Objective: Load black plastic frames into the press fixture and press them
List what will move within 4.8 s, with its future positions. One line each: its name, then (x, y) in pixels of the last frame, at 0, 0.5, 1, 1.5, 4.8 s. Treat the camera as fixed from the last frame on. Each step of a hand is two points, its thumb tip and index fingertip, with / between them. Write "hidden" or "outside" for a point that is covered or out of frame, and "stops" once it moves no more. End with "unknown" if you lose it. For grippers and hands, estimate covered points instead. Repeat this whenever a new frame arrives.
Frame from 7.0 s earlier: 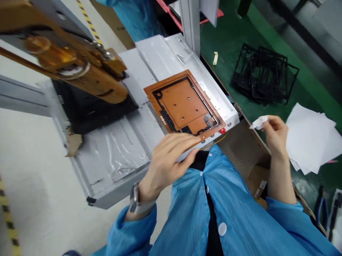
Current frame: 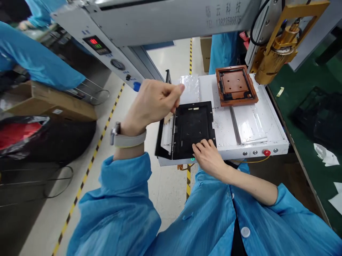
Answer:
black hinged fixture lid: (166, 117) (144, 122) (144, 123) (143, 122) (134, 126)
black plastic frame: (192, 129) (193, 129) (182, 130) (181, 131) (199, 128)
left hand: (181, 85)/(173, 109) (140, 89)/(144, 107) (161, 99)/(151, 81) (162, 100)/(155, 86) (137, 108)/(130, 97)
right hand: (195, 153)/(193, 148) (198, 150)/(197, 149) (199, 164)/(193, 162) (198, 166)/(192, 164) (203, 165)/(198, 162)

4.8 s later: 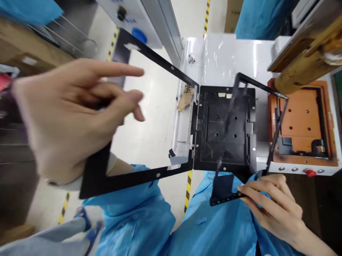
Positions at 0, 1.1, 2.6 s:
black hinged fixture lid: (144, 117) (185, 119) (168, 122)
black plastic frame: (248, 139) (248, 162) (237, 128)
left hand: (158, 96)/(142, 66) (275, 94)/(253, 68) unknown
right hand: (244, 192)/(240, 190) (265, 248)/(264, 250) (235, 166)/(233, 166)

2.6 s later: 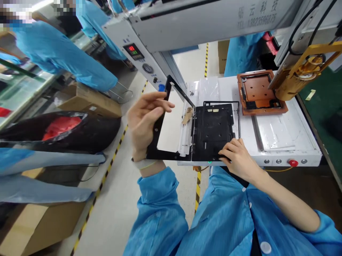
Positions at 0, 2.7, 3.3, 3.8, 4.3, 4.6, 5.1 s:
orange hinged fixture lid: (261, 92) (261, 92) (261, 92) (261, 92) (261, 92) (261, 92) (287, 98)
black hinged fixture lid: (171, 122) hidden (212, 134) stops
black plastic frame: (220, 129) (211, 132) stops
right hand: (220, 155)/(219, 156) (231, 163)/(225, 154) (288, 162)/(283, 166) (309, 132)/(301, 139) (305, 132)/(297, 138) stops

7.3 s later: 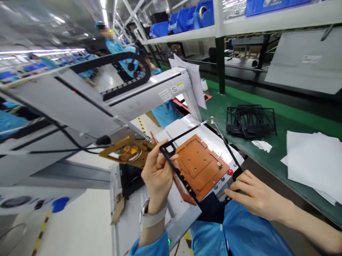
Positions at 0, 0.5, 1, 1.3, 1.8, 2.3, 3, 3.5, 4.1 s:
orange hinged fixture lid: (171, 169) (172, 168) (166, 169) (168, 168) (161, 169) (159, 170) (157, 169) (186, 151) (199, 147)
black plastic frame: (202, 164) (225, 146) (302, 114) (298, 109) (298, 109) (298, 109) hidden hidden hidden
black plastic frame: hidden hidden hidden (255, 121) (253, 117) (227, 177) (199, 158) stops
left hand: (176, 151)/(165, 141) (184, 158)/(167, 136) (183, 187)/(183, 175) (185, 186)/(187, 174) (174, 191)/(181, 181) (178, 192)/(183, 182) (170, 193)/(181, 183) (216, 169)/(206, 190) (224, 165)/(224, 166)
right hand: (237, 193)/(227, 194) (242, 175)/(238, 174) (301, 119)/(303, 119) (265, 131)/(264, 130) (259, 134)/(258, 131) (257, 147)/(256, 148) (218, 179)/(205, 180) (218, 161)/(213, 156) (226, 182)/(220, 176)

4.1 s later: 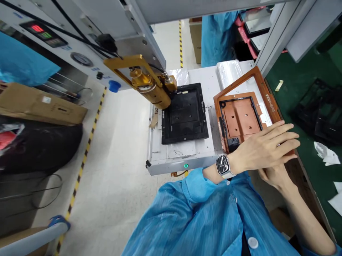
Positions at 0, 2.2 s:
orange hinged fixture lid: (254, 112) (242, 130)
left hand: (298, 154)/(286, 153) (137, 152)/(148, 164)

